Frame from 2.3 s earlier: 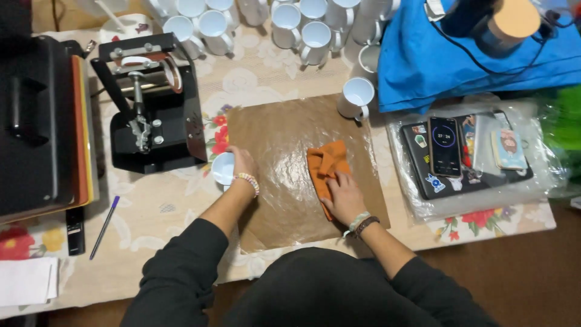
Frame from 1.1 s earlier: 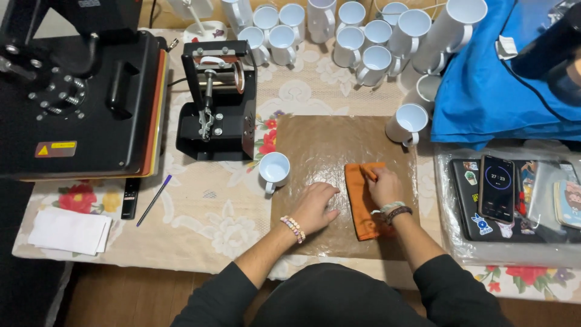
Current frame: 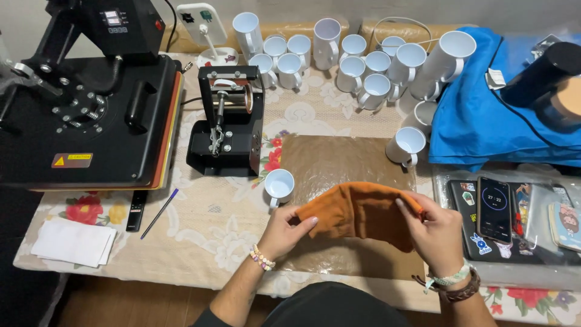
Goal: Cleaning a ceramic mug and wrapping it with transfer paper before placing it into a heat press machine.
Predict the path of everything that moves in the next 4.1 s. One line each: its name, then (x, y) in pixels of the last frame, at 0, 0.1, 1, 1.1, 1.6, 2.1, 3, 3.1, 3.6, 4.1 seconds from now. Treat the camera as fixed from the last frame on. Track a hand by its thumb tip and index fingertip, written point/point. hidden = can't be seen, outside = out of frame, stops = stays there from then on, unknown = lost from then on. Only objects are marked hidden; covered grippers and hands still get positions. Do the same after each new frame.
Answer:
orange cloth: (359, 213) (352, 211) (359, 206) (349, 208) (330, 210) (328, 212) (346, 231) (345, 232) (345, 226) (335, 229)
left hand: (317, 220)/(319, 214) (324, 219)/(325, 212) (347, 232)/(335, 237) (348, 234)/(339, 238) (343, 232)/(342, 234) (349, 240)/(348, 232) (338, 235)/(339, 227) (338, 236)/(339, 228) (334, 244)/(324, 241) (328, 244)/(325, 240)
right hand: (400, 206)/(399, 195) (384, 211)/(382, 198) (379, 205)/(369, 195) (368, 211)/(358, 198) (350, 222)/(336, 209) (353, 221)/(335, 210) (346, 236)/(339, 224) (344, 238)/(337, 225) (358, 227)/(353, 217) (339, 246)/(342, 235)

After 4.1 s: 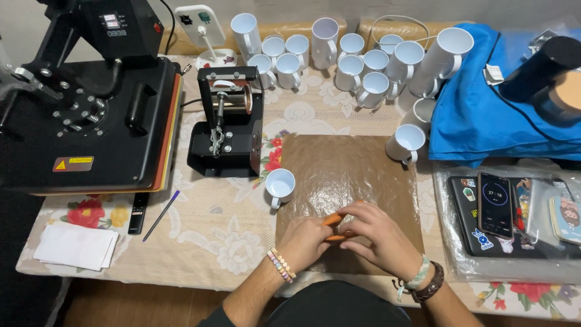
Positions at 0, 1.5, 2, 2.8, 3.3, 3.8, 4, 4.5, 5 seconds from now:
right hand: (341, 244)/(343, 233) (342, 248)/(343, 231) (346, 237)/(345, 227) (339, 248)/(341, 229) (340, 239)/(340, 228) (346, 233)/(346, 226) (349, 231)/(350, 224) (353, 232)/(352, 223) (349, 240)/(349, 228)

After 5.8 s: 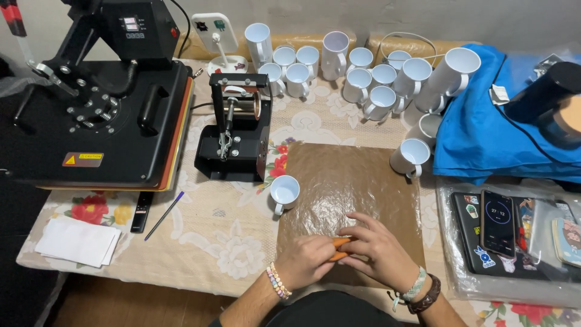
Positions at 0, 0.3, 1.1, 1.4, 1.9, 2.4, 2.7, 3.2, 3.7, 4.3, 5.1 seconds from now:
orange cloth: (340, 249) (332, 250) (343, 236) (339, 235) (331, 245) (338, 238) (338, 239) (337, 238) (340, 239) (339, 241) (346, 244)
left hand: (335, 260)/(328, 256) (336, 256)/(336, 239) (327, 255)/(328, 242) (325, 252)/(320, 225) (335, 249)/(334, 244) (319, 242)/(325, 236) (324, 244)/(324, 239) (325, 244)/(323, 238) (323, 246)/(325, 238) (325, 248)/(326, 241) (338, 253)/(340, 245)
right hand: (340, 261)/(337, 248) (339, 256)/(334, 248) (374, 230)/(371, 226) (356, 240)/(355, 229) (338, 251)/(339, 243) (350, 246)/(353, 240) (350, 246)/(352, 239) (351, 245)/(353, 238) (355, 244)/(356, 237) (355, 245)/(356, 238) (349, 252)/(346, 242)

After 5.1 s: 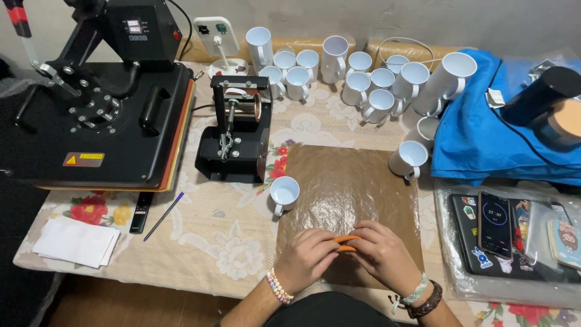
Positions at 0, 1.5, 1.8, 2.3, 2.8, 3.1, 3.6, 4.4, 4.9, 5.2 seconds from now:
orange cloth: (345, 243) (332, 241) (332, 240) (340, 244) (338, 244) (339, 244) (332, 241) (318, 227) (337, 233) (372, 250)
left hand: (338, 252)/(339, 245) (323, 256)/(310, 251) (323, 255)/(313, 247) (339, 254)/(341, 246) (338, 253)/(340, 248) (336, 250)/(339, 245) (321, 240)/(326, 237) (292, 218)/(295, 212) (315, 231)/(320, 227) (364, 255)/(371, 253)
right hand: (348, 252)/(345, 242) (349, 248)/(356, 243) (349, 249)/(362, 249) (345, 253)/(344, 244) (342, 255)/(346, 247) (340, 259)/(341, 247) (340, 260)/(339, 250) (351, 242)/(346, 235) (359, 252)/(361, 242) (374, 269)/(374, 254)

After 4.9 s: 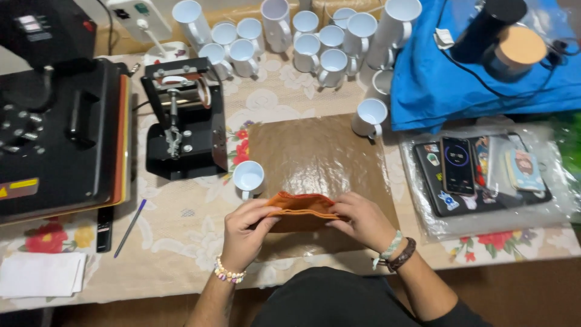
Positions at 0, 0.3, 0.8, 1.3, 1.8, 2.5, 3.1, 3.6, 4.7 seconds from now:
orange cloth: (301, 211) (337, 221) (376, 232) (378, 228) (368, 212) (302, 213) (302, 206) (309, 159) (354, 219)
left hand: (277, 215)/(280, 209) (328, 228)/(335, 224) (370, 244)/(368, 235) (363, 255)/(355, 250) (347, 236)/(340, 233) (291, 240)/(284, 229) (310, 232)/(307, 191) (287, 252)/(295, 224) (294, 237)/(294, 211)
right hand: (328, 224)/(329, 214) (343, 238)/(342, 223) (390, 235)/(382, 230) (404, 222)/(393, 222) (388, 209)/(376, 205) (323, 203)/(327, 195) (297, 202)/(299, 178) (303, 158)/(297, 148) (358, 202)/(334, 213)

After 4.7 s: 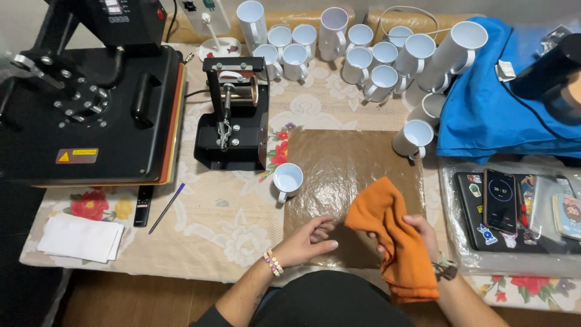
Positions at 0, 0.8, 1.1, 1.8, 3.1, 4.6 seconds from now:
orange cloth: (395, 236) (338, 228) (335, 227) (327, 234) (326, 223) (328, 218)
left hand: (335, 244)/(333, 218) (317, 231)/(330, 219) (320, 232)/(319, 228) (325, 245)/(331, 232) (310, 228)/(319, 222) (311, 209)/(310, 203)
right hand: (401, 220)/(374, 227) (361, 232)/(357, 202) (354, 237)/(352, 229) (350, 235)/(340, 231) (341, 238)/(341, 231) (341, 225)/(342, 210)

